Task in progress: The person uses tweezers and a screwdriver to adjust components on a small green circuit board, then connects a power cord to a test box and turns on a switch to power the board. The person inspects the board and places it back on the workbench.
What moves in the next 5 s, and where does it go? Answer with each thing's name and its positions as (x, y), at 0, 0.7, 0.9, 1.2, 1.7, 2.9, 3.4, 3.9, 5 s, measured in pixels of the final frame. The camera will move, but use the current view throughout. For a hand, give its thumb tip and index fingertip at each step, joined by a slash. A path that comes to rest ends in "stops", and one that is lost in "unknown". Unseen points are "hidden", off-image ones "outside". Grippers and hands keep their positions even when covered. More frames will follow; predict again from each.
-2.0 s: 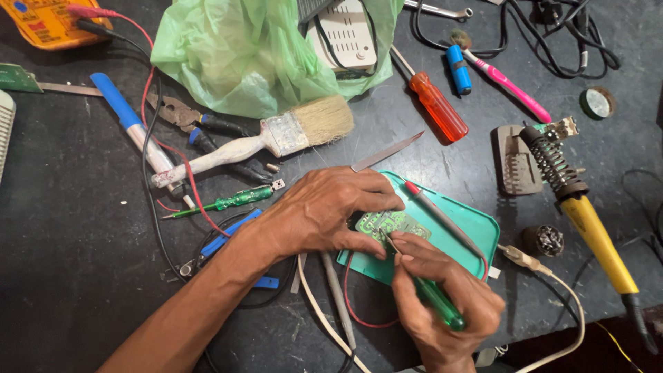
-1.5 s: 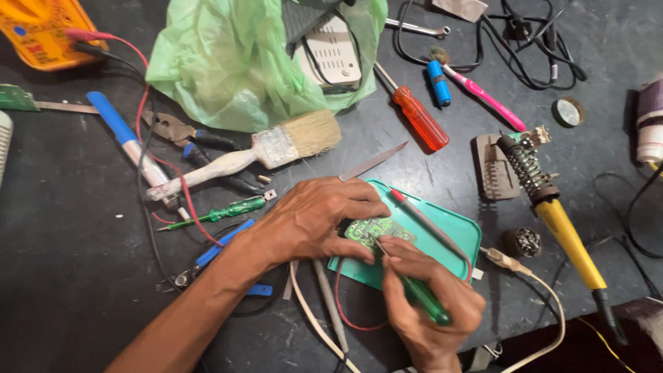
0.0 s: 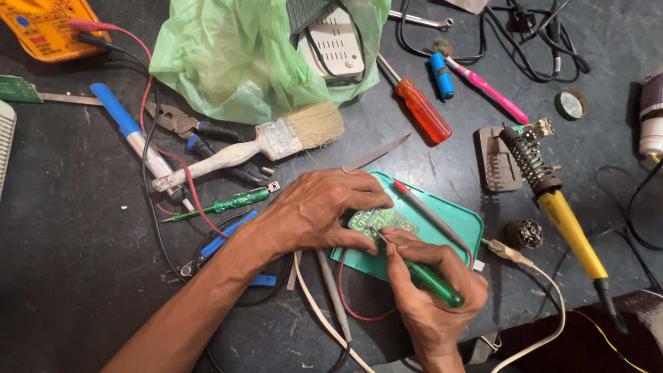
green-handled screwdriver: (423, 274) (421, 281) (416, 278) (419, 278) (423, 279) (423, 282) (465, 276) hidden (120, 245)
metal tweezers: (377, 153) (377, 153) (377, 153) (377, 153) (377, 153) (377, 153) (377, 153) (377, 153) (470, 168)
right hand: (390, 246)/(402, 252) (389, 249)/(400, 255) (389, 250)/(397, 252) (390, 249)/(401, 255) (390, 248)/(400, 254) (390, 248)/(400, 254) (431, 238)/(439, 253) (246, 315)/(226, 295) (435, 148)/(442, 146)

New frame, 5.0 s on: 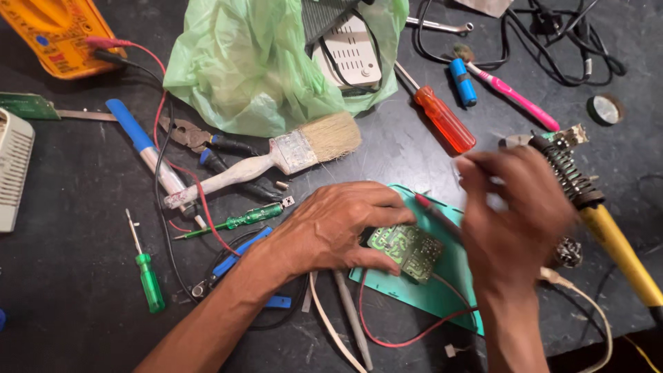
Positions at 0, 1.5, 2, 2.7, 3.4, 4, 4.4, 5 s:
metal tweezers: (495, 182) (458, 321) (444, 322) (452, 322) (450, 319) stops
right hand: (457, 163)/(465, 161) (412, 265)/(421, 275) (404, 270)/(416, 278) (403, 262)/(417, 275) (402, 262)/(416, 275) (404, 257)/(417, 269) (400, 258)/(414, 272) (399, 259)/(414, 274)

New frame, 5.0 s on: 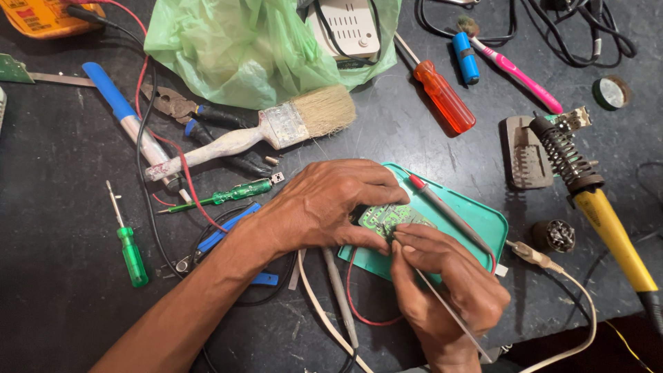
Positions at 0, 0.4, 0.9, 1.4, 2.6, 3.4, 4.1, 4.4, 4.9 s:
metal tweezers: (441, 300) (422, 312) (432, 308) (421, 312) (433, 312) (438, 302) (446, 301) (445, 301) (454, 301)

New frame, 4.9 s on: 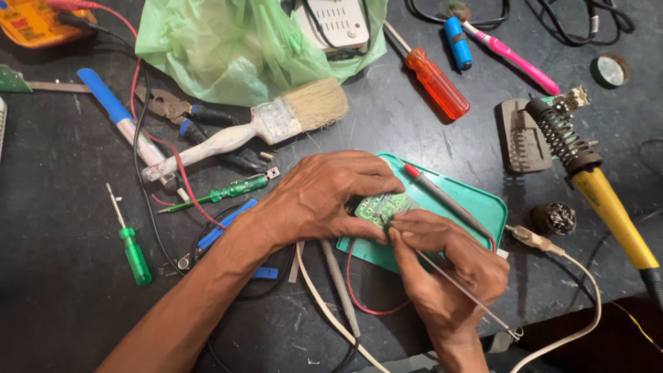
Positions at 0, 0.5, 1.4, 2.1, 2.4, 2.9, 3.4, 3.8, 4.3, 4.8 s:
metal tweezers: (456, 284) (456, 274) (452, 279) (436, 292) (443, 285) (444, 288) (447, 285) (449, 280) stops

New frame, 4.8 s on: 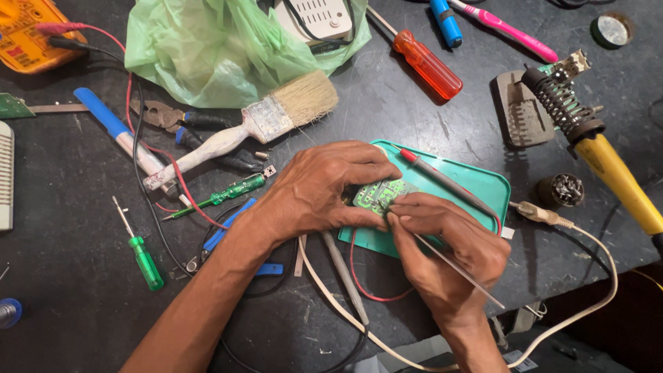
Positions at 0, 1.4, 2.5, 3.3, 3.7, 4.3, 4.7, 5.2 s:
small green circuit board: (384, 197) (391, 200) (395, 201) (394, 200) (396, 206) (390, 199) stops
metal tweezers: (448, 261) (426, 295) (446, 275) (441, 274) (471, 287) outside outside (661, 125)
left hand: (382, 228)/(393, 171) (373, 228)/(391, 174) (375, 231)/(390, 174) (377, 231)/(390, 173) (377, 234)/(393, 168) (364, 193)/(358, 33) (254, 294)/(190, 186) outside
right hand: (394, 216)/(406, 224) (387, 224)/(382, 210) (394, 230)/(397, 221) (392, 228)/(396, 220) (421, 222)/(426, 218) (628, 367)/outside outside outside

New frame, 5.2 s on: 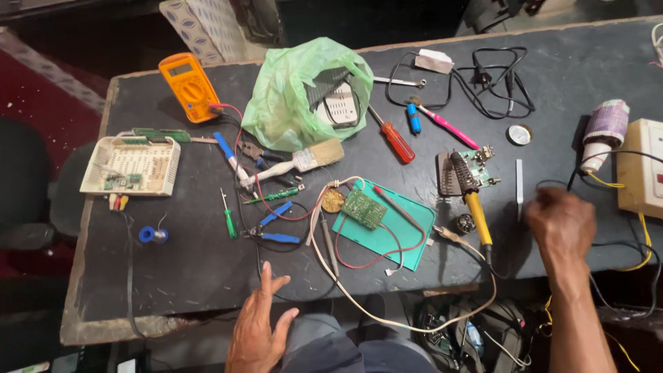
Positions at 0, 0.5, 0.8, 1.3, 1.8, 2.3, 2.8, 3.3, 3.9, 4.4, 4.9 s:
small green circuit board: (364, 208) (364, 208) (364, 208) (364, 208) (364, 208) (364, 208) (370, 214) (366, 198) (288, 185) (333, 162) (382, 225)
white power cord with plug: (449, 235) (449, 235) (449, 235) (449, 235) (440, 252) (415, 273) (423, 222) (422, 222) (479, 185) (558, 232) outside
red-tipped multimeter probe: (399, 208) (399, 208) (399, 208) (399, 208) (399, 208) (399, 208) (396, 204) (408, 211) (468, 149) (606, 154) hidden
left hand: (294, 313)/(262, 266) (301, 311)/(277, 264) (313, 264)/(286, 215) (305, 216)/(289, 166) (290, 219)/(282, 170) (294, 211)/(291, 165) (343, 229)/(373, 201) (350, 213)/(366, 163) (258, 209)/(271, 126) (305, 178)/(312, 115) (360, 242)/(389, 193)
right hand: (540, 202)/(542, 195) (466, 273)/(461, 264) (438, 271)/(448, 252) (439, 271)/(459, 250) (445, 270)/(453, 265) (419, 285)/(424, 275) (422, 230)/(420, 217) (423, 228)/(425, 226) (452, 187)/(447, 195) (460, 271)/(438, 240) outside

